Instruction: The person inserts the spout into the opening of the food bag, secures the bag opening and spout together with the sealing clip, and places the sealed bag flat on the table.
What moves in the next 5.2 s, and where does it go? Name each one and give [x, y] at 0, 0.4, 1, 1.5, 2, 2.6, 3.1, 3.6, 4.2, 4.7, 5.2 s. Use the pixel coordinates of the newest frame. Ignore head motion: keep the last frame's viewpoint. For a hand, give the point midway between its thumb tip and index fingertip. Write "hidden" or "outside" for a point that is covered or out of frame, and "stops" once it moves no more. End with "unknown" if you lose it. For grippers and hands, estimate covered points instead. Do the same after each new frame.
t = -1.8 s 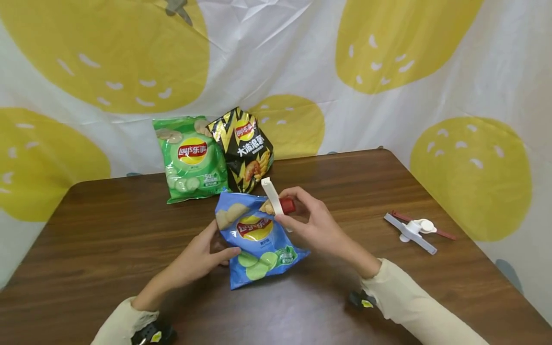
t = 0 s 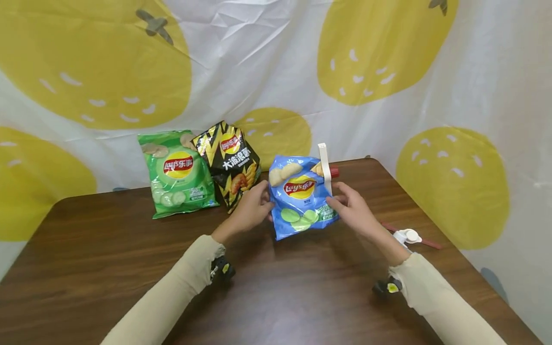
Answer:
blue chip bag with white clip and red spout: [301, 196] [308, 179] [317, 170] [320, 170] [324, 176] stops
black and yellow chip bag: [231, 163] [231, 163] [231, 163] [231, 163] [231, 163] [231, 162] [230, 165] [228, 176] [235, 177] [245, 214] [247, 248]
left hand: [278, 198] [287, 189] [305, 195] [280, 203] [227, 195] [233, 200] [230, 202] [232, 204] [229, 205] [233, 243] [229, 268]
right hand: [326, 192] [331, 176] [338, 167] [333, 162] [276, 167] [265, 171] [263, 170] [264, 183] [273, 190] [284, 226] [285, 253]

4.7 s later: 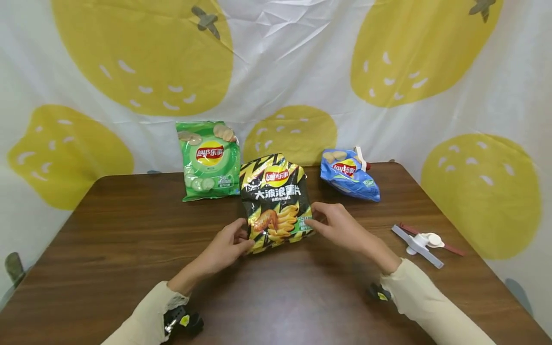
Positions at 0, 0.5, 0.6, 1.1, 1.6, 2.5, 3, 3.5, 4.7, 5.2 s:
black and yellow chip bag: [275, 202] [276, 232] [275, 233] [269, 213] stops
gray sealing clip: [417, 246] [417, 246] [417, 246] [417, 246] [417, 246] [413, 246] [402, 241] [379, 238] [283, 248] [269, 267]
white spout with cap: [421, 241] [421, 241] [421, 241] hidden hidden [417, 239] [409, 236] [387, 234] [293, 241] [275, 260]
left hand: [258, 231] [253, 254] [253, 252] [249, 244] [281, 248] [289, 250] [298, 250] [298, 257] [276, 244] [258, 254]
right hand: [307, 219] [308, 245] [309, 242] [355, 220] [401, 221] [402, 237] [396, 233] [376, 234] [290, 242] [273, 258]

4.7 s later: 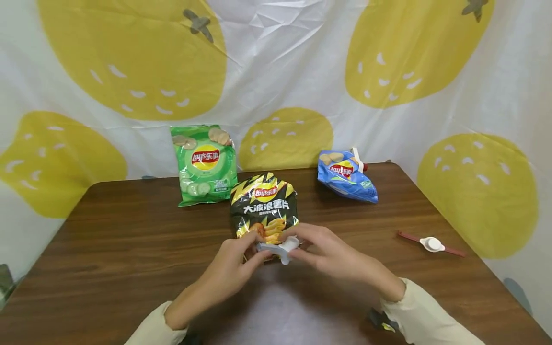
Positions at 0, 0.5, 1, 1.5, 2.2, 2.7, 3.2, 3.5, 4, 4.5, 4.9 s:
black and yellow chip bag: [265, 213] [265, 213] [265, 213] [265, 213] [265, 213] [265, 213] [265, 213] [266, 220] [265, 214] [263, 194] [257, 206]
gray sealing clip: [281, 252] [267, 272] [272, 270] [273, 268] [273, 270] [272, 282] [280, 277] stops
white spout with cap: [291, 244] [273, 265] [279, 264] [280, 263] [279, 262] [277, 263] [288, 235] [289, 207] [283, 212] [290, 204] [288, 221]
left hand: [273, 248] [255, 259] [260, 259] [262, 259] [258, 266] [257, 275] [244, 238] [243, 197] [239, 200] [236, 186] [234, 181]
right hand: [288, 245] [271, 262] [277, 265] [280, 264] [280, 259] [278, 257] [292, 229] [296, 203] [289, 208] [295, 202] [293, 216]

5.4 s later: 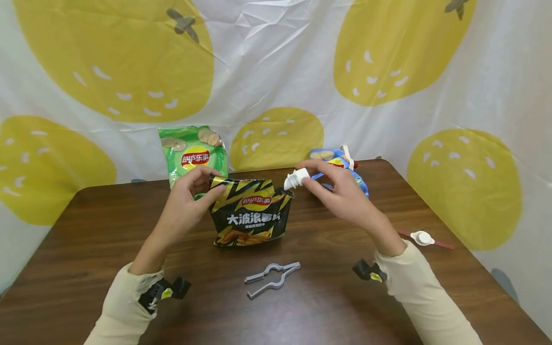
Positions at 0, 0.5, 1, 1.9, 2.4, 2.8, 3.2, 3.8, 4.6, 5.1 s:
white spout with cap: [296, 179] [285, 188] [286, 190] [285, 190] [282, 189] [283, 190] [282, 191] [276, 193] [277, 195] [272, 196]
left hand: [230, 182] [230, 183] [229, 182] [229, 181] [227, 174] [272, 195] [277, 191] [277, 194] stops
right hand: [301, 174] [288, 185] [287, 189] [285, 187] [283, 188] [284, 188] [284, 187] [278, 188] [278, 191] [275, 191]

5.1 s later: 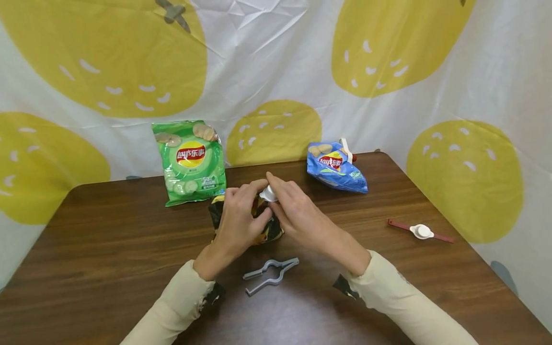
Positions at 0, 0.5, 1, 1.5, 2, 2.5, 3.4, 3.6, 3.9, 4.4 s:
gray sealing clip: [273, 273] [273, 273] [273, 273] [268, 274] [271, 263] [293, 219] [288, 196] [276, 199] [270, 198] [271, 203]
right hand: [272, 188] [273, 185] [274, 219] [281, 275] [286, 266] [305, 229] [297, 208] [285, 208] [278, 200] [274, 198]

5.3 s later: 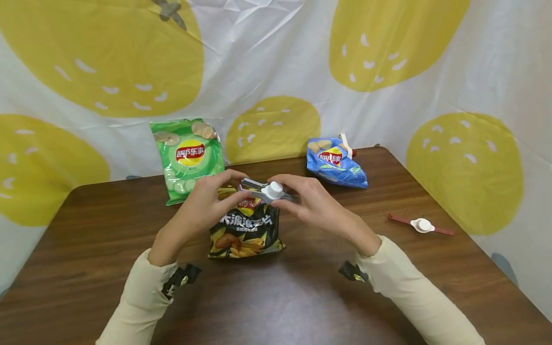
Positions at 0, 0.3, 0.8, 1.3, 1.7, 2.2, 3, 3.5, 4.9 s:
black and yellow chip bag: [245, 224] [250, 228] [252, 232] [254, 238] [253, 239] [254, 237] [251, 236] [251, 235] [258, 171]
gray sealing clip: [269, 196] [271, 199] [272, 197] [268, 199] [267, 200] [275, 200] [271, 198] [273, 197] [277, 136]
white spout with cap: [273, 190] [279, 196] [281, 195] [277, 197] [280, 196] [282, 194] [278, 192] [279, 191] [280, 131]
left hand: [256, 186] [261, 191] [263, 197] [265, 200] [264, 202] [264, 200] [236, 231] [244, 236] [251, 176]
right hand: [274, 193] [270, 198] [271, 197] [268, 199] [267, 201] [274, 196] [280, 199] [299, 214] [287, 176]

